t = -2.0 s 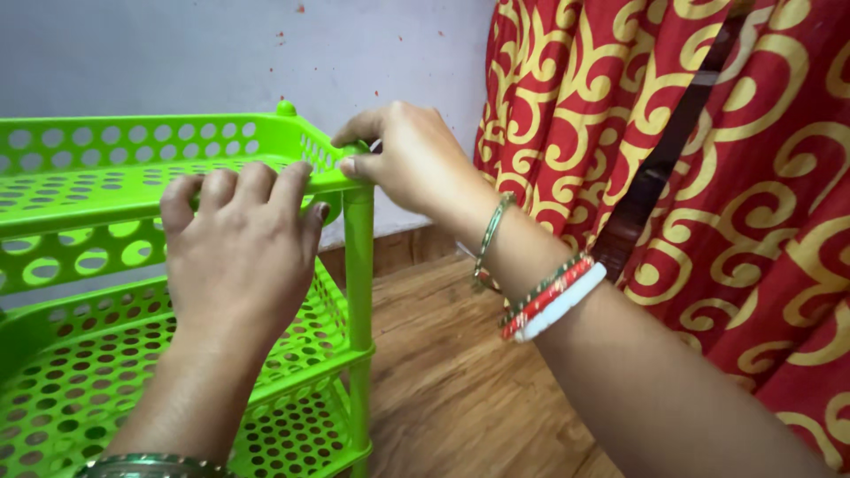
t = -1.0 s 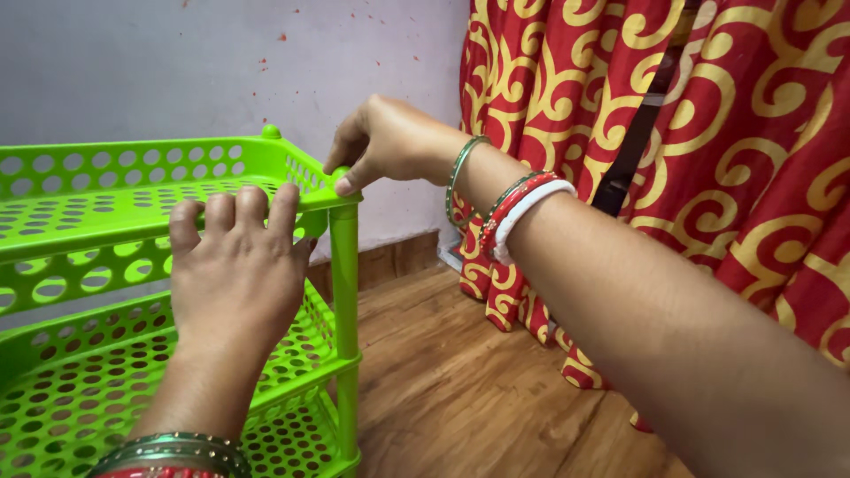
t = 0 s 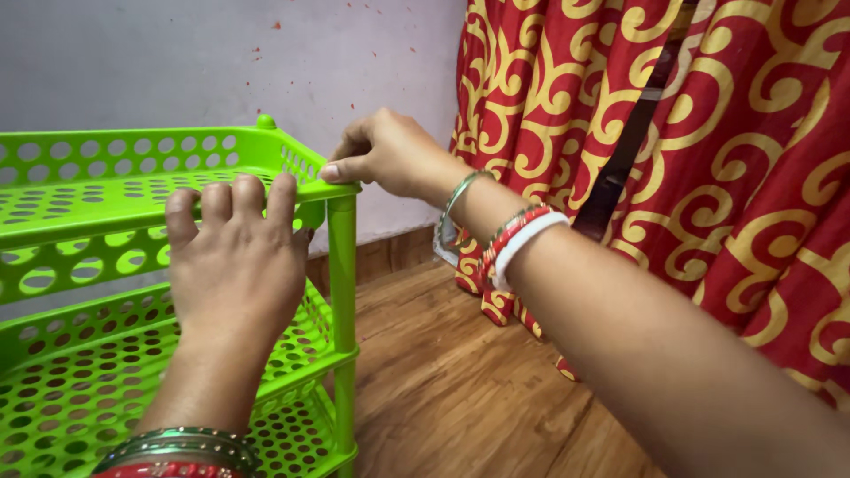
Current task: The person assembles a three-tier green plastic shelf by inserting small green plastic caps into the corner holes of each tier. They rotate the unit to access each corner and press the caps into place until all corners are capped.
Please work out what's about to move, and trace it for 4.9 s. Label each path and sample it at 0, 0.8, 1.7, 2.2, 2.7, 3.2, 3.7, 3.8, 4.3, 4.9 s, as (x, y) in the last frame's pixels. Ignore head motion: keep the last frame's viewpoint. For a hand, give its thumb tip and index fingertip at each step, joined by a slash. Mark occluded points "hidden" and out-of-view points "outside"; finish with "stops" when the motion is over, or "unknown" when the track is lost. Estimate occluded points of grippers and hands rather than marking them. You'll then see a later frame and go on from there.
three-tier green plastic shelf: (153, 335) (135, 349) (120, 365) (129, 363) (109, 371) (112, 368) (99, 373) (97, 373) (101, 364) (142, 349)
small green plastic cap: (339, 170) (340, 172) hidden hidden hidden hidden hidden hidden hidden (360, 174)
left hand: (301, 234)/(282, 179) (308, 239)/(286, 178) (144, 233)/(88, 231) (153, 233)/(95, 235) (149, 234)/(93, 232) (152, 231)/(94, 232) (143, 238)/(87, 234) (141, 237)/(85, 234) (139, 237)/(91, 221) outside
right hand: (330, 175)/(345, 167) (325, 174)/(345, 167) (322, 168)/(353, 167) (314, 163)/(365, 177) (334, 154)/(353, 163) (332, 160)/(361, 172) (293, 170)/(349, 180) (298, 166)/(352, 179) (312, 160)/(345, 163) (317, 182)/(344, 148)

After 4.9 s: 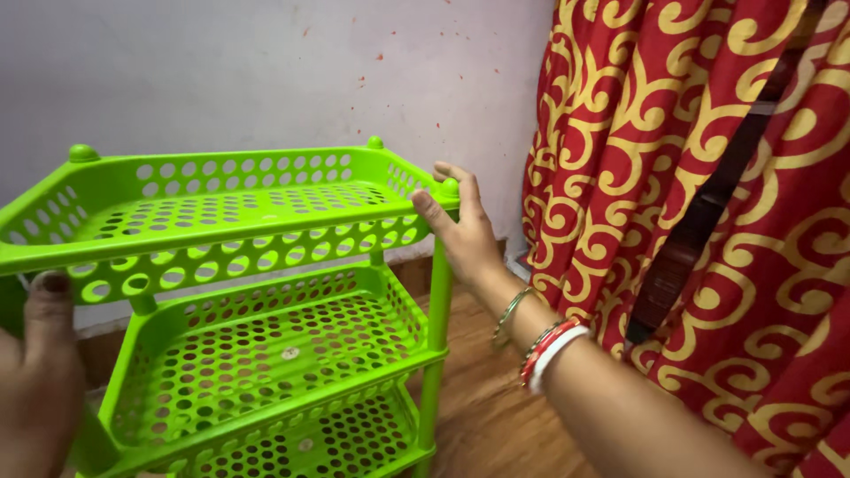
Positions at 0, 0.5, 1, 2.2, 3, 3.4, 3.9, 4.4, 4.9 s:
three-tier green plastic shelf: (272, 335) (274, 321) (269, 326) (278, 333) (284, 348) stops
small green plastic cap: (449, 190) (453, 179) (448, 183) (439, 183) (441, 219) stops
left hand: (60, 293)/(63, 302) (69, 313)/(80, 318) (75, 300)/(77, 310) (146, 413)/(67, 407) outside outside outside outside outside
right hand: (422, 198)/(442, 166) (398, 232)/(432, 219) (425, 223)/(424, 240) (414, 330)/(432, 330) (526, 413)/(532, 363) (532, 436)/(529, 396) (518, 464)/(515, 400) (509, 404)/(540, 268) (507, 371)/(543, 177)

